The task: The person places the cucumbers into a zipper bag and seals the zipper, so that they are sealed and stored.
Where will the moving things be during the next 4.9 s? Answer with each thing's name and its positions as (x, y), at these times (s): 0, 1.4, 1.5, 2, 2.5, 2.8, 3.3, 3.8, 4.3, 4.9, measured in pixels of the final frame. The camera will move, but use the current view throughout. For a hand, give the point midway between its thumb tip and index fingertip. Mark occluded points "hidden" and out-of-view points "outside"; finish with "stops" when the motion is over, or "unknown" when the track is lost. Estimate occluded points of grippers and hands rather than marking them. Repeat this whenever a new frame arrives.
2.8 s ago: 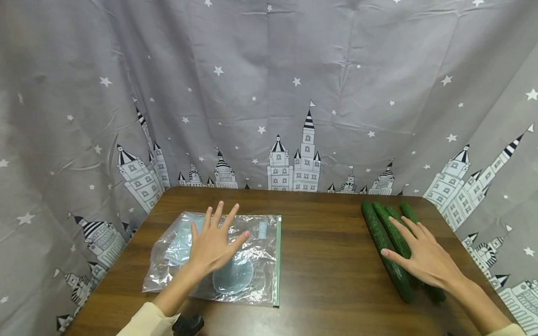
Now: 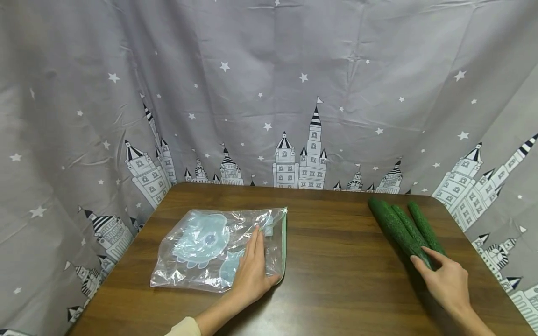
green cucumber: (400, 234) (346, 230) (340, 233) (316, 237) (292, 233) (279, 233) (279, 234) (269, 230) (255, 228) (244, 230)
right hand: (406, 251) (379, 230) (371, 231) (341, 232) (317, 230) (302, 230) (302, 233) (294, 231) (279, 228) (270, 232)

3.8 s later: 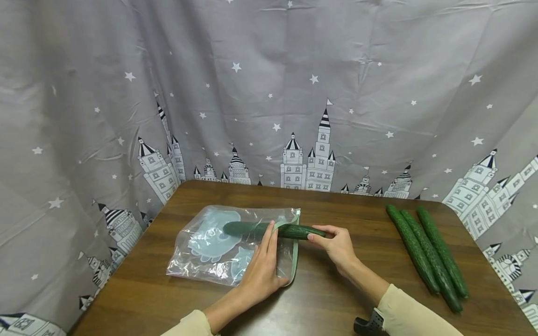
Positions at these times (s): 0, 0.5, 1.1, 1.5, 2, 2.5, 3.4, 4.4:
green cucumber: (275, 230) (262, 227) (250, 229) (251, 228) (247, 227) stops
right hand: (300, 231) (285, 228) (276, 232) (280, 230) (280, 234) (289, 232) (354, 234) (407, 249)

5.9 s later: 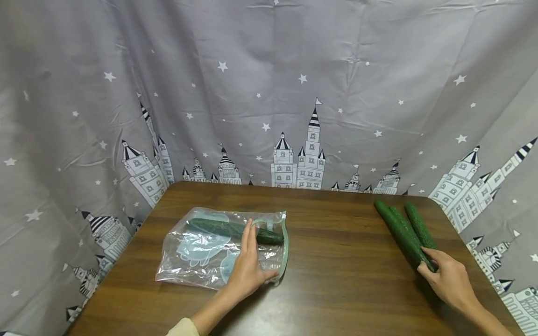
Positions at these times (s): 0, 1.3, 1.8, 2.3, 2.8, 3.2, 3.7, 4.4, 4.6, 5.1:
green cucumber: (404, 235) (394, 213) (377, 212) (354, 222) (329, 232) (311, 233) (291, 233) (272, 231) (266, 231) (257, 231)
left hand: (256, 247) (255, 245) (255, 243) (256, 239) (256, 237) stops
right hand: (410, 255) (425, 226) (407, 221) (390, 227) (363, 229) (343, 230) (323, 231) (304, 228) (299, 226) (289, 226)

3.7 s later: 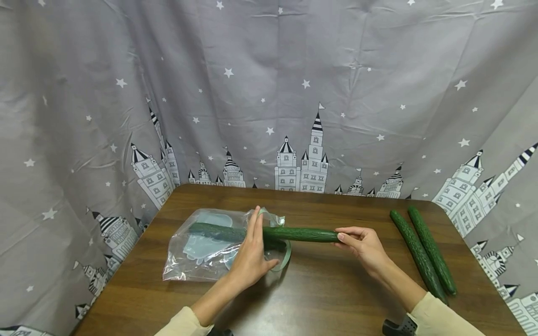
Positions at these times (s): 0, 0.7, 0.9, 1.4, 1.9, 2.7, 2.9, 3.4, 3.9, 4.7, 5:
green cucumber: (294, 234) (275, 232) (269, 232) (261, 232) (256, 239) (240, 252) (232, 251) (225, 251) stops
left hand: (261, 237) (259, 236) (260, 235) (258, 235) (255, 247) (249, 255) (250, 257) (247, 258) (243, 258) stops
right hand: (326, 233) (307, 230) (302, 228) (292, 228) (281, 235) (267, 256) (259, 256) (258, 257) (284, 249) (331, 240) (354, 240)

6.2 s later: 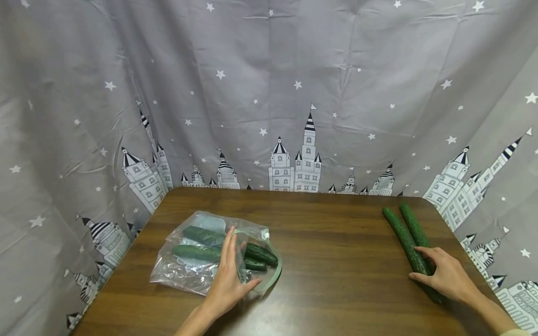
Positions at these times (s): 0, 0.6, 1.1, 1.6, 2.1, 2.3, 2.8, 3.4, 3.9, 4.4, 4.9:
green cucumber: (413, 254) (407, 250) (407, 235) (403, 226) (391, 225) (384, 224) (365, 230) (344, 240) (327, 249) (299, 250) (277, 246)
right hand: (400, 262) (404, 265) (415, 249) (424, 234) (417, 228) (410, 227) (389, 230) (369, 237) (353, 243) (319, 244) (292, 245)

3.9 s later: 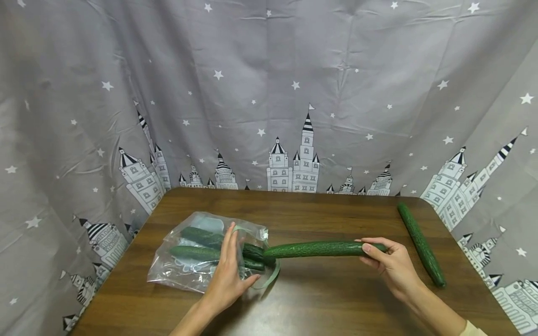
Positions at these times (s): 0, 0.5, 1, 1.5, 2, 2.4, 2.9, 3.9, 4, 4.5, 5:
green cucumber: (324, 248) (297, 250) (274, 247) (252, 251) (254, 252) (252, 251) (241, 250) (220, 247) stops
right hand: (351, 242) (317, 244) (290, 245) (275, 250) (284, 257) (281, 255) (268, 256) (247, 254) (248, 255) (275, 250) (311, 240)

